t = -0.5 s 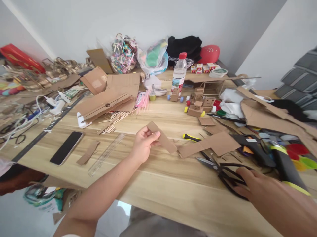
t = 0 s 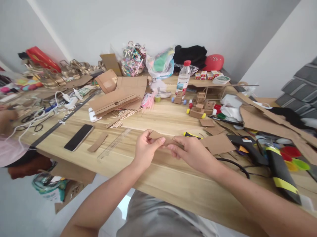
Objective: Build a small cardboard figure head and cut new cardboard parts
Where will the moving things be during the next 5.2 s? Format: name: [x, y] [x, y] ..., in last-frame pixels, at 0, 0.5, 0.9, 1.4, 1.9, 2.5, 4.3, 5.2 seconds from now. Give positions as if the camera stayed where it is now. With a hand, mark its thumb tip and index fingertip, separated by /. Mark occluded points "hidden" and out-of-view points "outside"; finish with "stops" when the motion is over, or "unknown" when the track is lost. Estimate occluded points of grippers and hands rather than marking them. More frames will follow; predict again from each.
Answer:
small rectangular cardboard strip: [165, 140] [163, 152] [167, 144] [162, 142] [160, 148] [151, 149] [161, 160] [165, 166]
left hand: [172, 138]/[159, 138] [159, 145]/[151, 154] [137, 138]/[133, 148] [155, 139]/[153, 144] [153, 142]/[157, 147] [146, 143]/[142, 151] [162, 174]/[163, 163] [162, 174]/[166, 165]
right hand: [168, 144]/[173, 154] [172, 151]/[181, 159] [177, 140]/[186, 145] [171, 135]/[180, 141] [200, 138]/[196, 144] [252, 139]/[247, 144] unknown

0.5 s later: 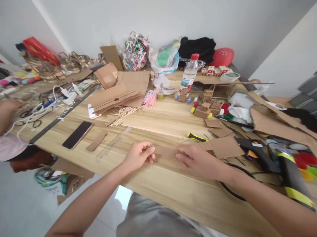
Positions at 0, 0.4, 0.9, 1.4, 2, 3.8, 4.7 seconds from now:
small rectangular cardboard strip: [165, 155] [169, 146] [163, 143] [161, 149] [152, 150] [162, 162] [167, 168]
left hand: [161, 148]/[151, 156] [137, 138]/[133, 149] [156, 140]/[154, 145] [154, 142]/[158, 148] [147, 144]/[143, 152] [163, 176]/[164, 165] [163, 178]/[167, 168]
right hand: [174, 153]/[184, 163] [180, 141]/[189, 148] [173, 136]/[183, 143] [204, 140]/[200, 146] [263, 143]/[257, 148] unknown

